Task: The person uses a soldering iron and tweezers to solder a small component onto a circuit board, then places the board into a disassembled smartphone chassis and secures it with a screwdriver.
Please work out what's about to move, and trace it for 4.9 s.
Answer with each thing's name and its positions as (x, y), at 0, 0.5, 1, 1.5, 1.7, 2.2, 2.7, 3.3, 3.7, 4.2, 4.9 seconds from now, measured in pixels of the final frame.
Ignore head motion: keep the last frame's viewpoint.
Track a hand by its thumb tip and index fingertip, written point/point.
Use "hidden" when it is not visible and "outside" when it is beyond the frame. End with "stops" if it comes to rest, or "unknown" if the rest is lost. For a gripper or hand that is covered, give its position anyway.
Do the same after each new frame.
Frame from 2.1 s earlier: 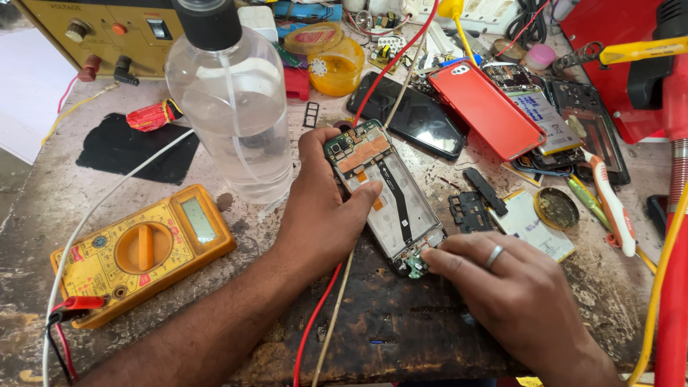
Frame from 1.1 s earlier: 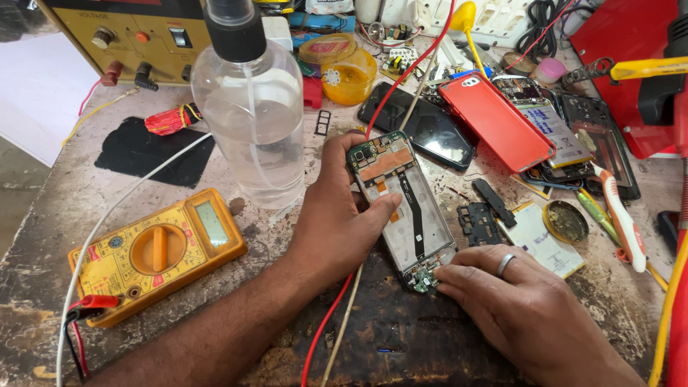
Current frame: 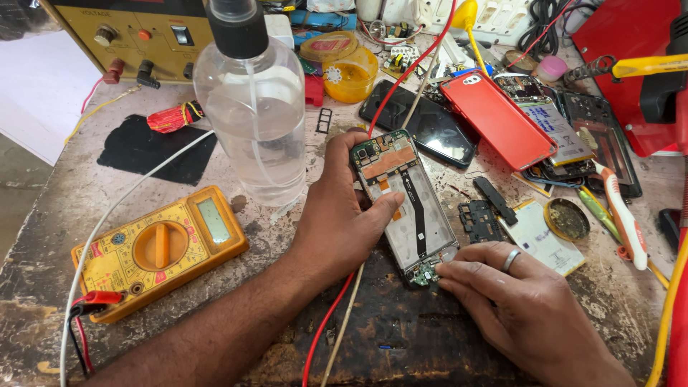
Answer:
disassembled smartphone chassis: (405, 209) (404, 209) (403, 208) (402, 209) (402, 209) (403, 207) (402, 206) (404, 205) (399, 206) (415, 235) (424, 254)
small green circuit board: (425, 275) (425, 275) (421, 273) (420, 273) (420, 273) (421, 271) (420, 271) (423, 267) (424, 264) (422, 301) (430, 319)
left hand: (395, 198)/(363, 139) (396, 197)/(362, 137) (395, 195)/(363, 138) (393, 196)/(360, 139) (393, 196)/(360, 139) (395, 193)/(360, 137) (395, 192)/(361, 136) (393, 193)/(359, 138) (389, 191)/(359, 142) (407, 216)/(385, 157) (413, 238)/(390, 166)
right hand: (448, 291)/(443, 271) (450, 291)/(445, 269) (444, 282)/(441, 266) (443, 281)/(438, 264) (441, 279)/(437, 261) (442, 280)/(439, 262) (442, 278)/(441, 261) (456, 296)/(438, 269) (471, 268)/(465, 246) (492, 263)/(492, 245) (645, 263)/(659, 247)

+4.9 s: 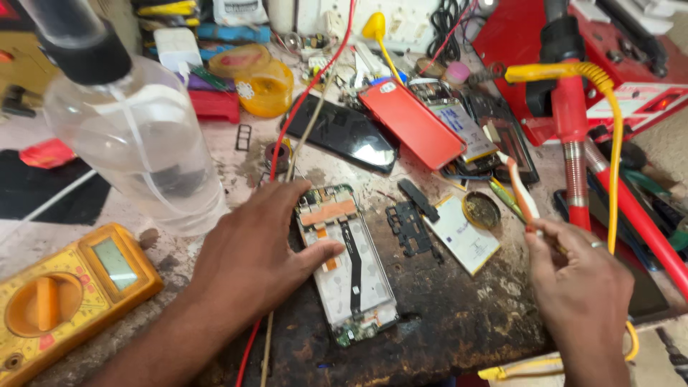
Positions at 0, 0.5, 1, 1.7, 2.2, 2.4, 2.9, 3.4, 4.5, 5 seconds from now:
metal tweezers: hidden hidden hidden hidden hidden hidden (449, 243) (451, 299) (465, 313) (408, 330)
red phone case: (412, 124) (412, 124) (406, 118) (413, 118) (405, 139) stops
orange and white toothbrush: (520, 191) (510, 177) stops
left hand: (333, 250)/(304, 181) (330, 242)/(306, 187) (311, 179)/(307, 169) (245, 175)/(257, 165) (229, 237)/(230, 203) (193, 245)/(190, 228) (344, 282)/(337, 254) (343, 360)/(333, 338) stops
right hand: (536, 239)/(545, 224) (463, 225)/(468, 203) (431, 167)/(445, 151) (420, 166)/(434, 157) (401, 208)/(409, 196) (379, 266)/(377, 251) (401, 256)/(389, 245) (404, 317)/(399, 309) (429, 315)/(423, 298) (379, 336)/(383, 318)

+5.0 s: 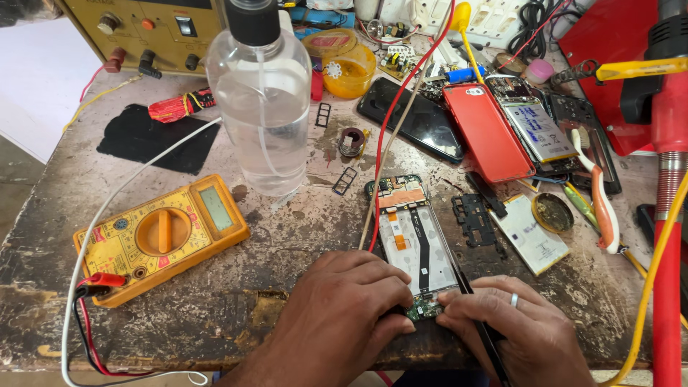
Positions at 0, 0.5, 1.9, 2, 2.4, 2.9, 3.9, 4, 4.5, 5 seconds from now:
disassembled smartphone chassis: (417, 247) (416, 246) (418, 245) (418, 244) (417, 246) (418, 247) (409, 236) stops
small green circuit board: (426, 307) (428, 307) (427, 306) (427, 305) (423, 305) (431, 309) (414, 297) (409, 295) (406, 296) (400, 296)
metal tweezers: (477, 317) (487, 322) (471, 309) (471, 312) (468, 320) (481, 330) (490, 274) (496, 255) (483, 253) (481, 252)
left hand: (410, 333)/(404, 308) (406, 326)/(406, 316) (396, 347)/(412, 316) (397, 345)/(411, 316) (397, 360)/(417, 317) (398, 361)/(416, 317) (395, 324)/(388, 307) (392, 318)/(386, 304) (391, 319)/(383, 304) (384, 295)/(383, 281)
right hand: (444, 318)/(454, 301) (449, 317)/(459, 298) (447, 318)/(455, 297) (446, 320)/(455, 302) (460, 322)/(448, 312) (453, 323)/(457, 320) (464, 290)/(463, 277) (452, 281)/(458, 264) (439, 281)/(443, 264) (438, 277)/(442, 264)

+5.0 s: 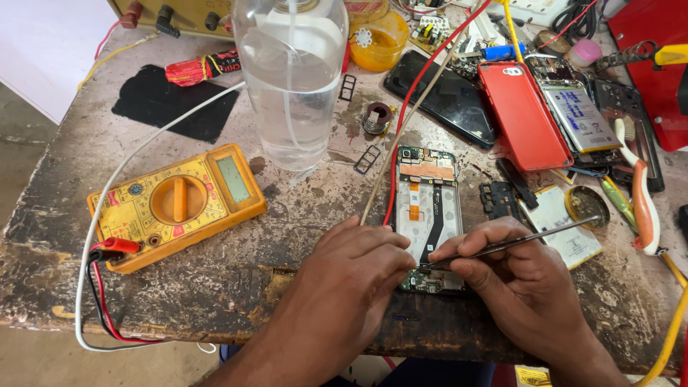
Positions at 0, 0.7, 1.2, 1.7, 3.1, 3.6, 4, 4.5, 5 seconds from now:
left hand: (406, 280)/(406, 265) (404, 274)/(412, 208) (407, 268)/(414, 219) (408, 269)/(415, 220) (408, 271)/(415, 224) stops

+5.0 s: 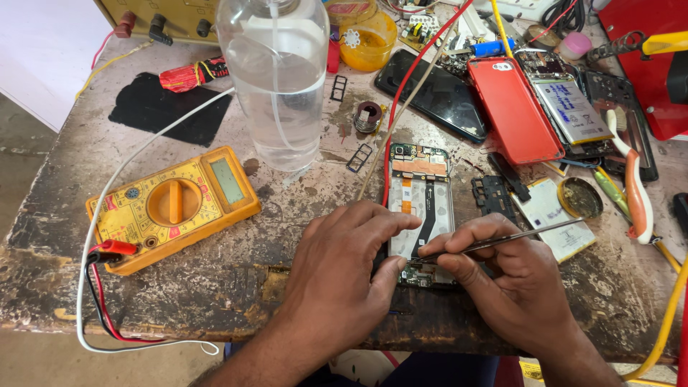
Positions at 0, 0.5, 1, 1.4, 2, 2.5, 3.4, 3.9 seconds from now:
metal tweezers: (500, 239) (499, 242) (498, 244) (499, 246) (537, 240) (464, 291) (436, 333) (472, 303)
left hand: (397, 265)/(410, 223) (397, 266)/(411, 226) (396, 266)/(410, 231) (404, 292)/(401, 243) (409, 289)/(400, 263) (407, 287)/(399, 276) (402, 290)/(402, 275) (404, 287)/(401, 269)
right hand: (446, 263)/(455, 248) (443, 264)/(453, 250) (440, 263)/(451, 249) (443, 264)/(453, 251) (476, 258)/(482, 247) (434, 277)/(425, 260) (444, 302)/(421, 265) (456, 299)/(431, 259)

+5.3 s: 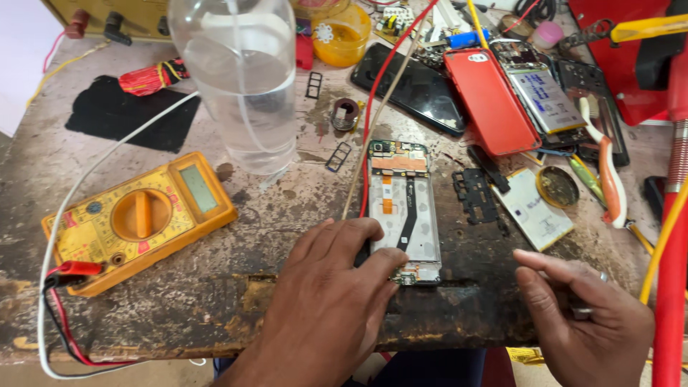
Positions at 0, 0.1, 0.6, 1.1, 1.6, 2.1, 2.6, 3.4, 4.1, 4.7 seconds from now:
disassembled smartphone chassis: (403, 212) (404, 211) (403, 206) (404, 207) (404, 209) (401, 211) (401, 206) (373, 201) stops
small green circuit board: (406, 275) (407, 275) (401, 265) (406, 266) (409, 271) (401, 273) (410, 267) (428, 239) (434, 235) (433, 234)
metal tweezers: (581, 311) (584, 311) (619, 304) (488, 259) (474, 251) (465, 250) (489, 246) (539, 251) (581, 219) (505, 220)
left hand: (393, 292)/(399, 256) (397, 294)/(398, 254) (398, 283)/(391, 249) (403, 283)/(392, 243) (411, 303)/(401, 242) (386, 302)/(389, 244) (389, 286)/(387, 259) (417, 267)/(407, 248) (419, 261)/(420, 241) (419, 255)/(416, 238)
right hand: (523, 273)/(526, 252) (527, 274)/(530, 253) (556, 273)/(565, 250) (462, 255)/(463, 238) (469, 245)/(471, 229) (460, 243)/(472, 232) (471, 237)/(482, 231) (508, 245)/(504, 229) (520, 237)/(547, 232) (482, 241)/(509, 237)

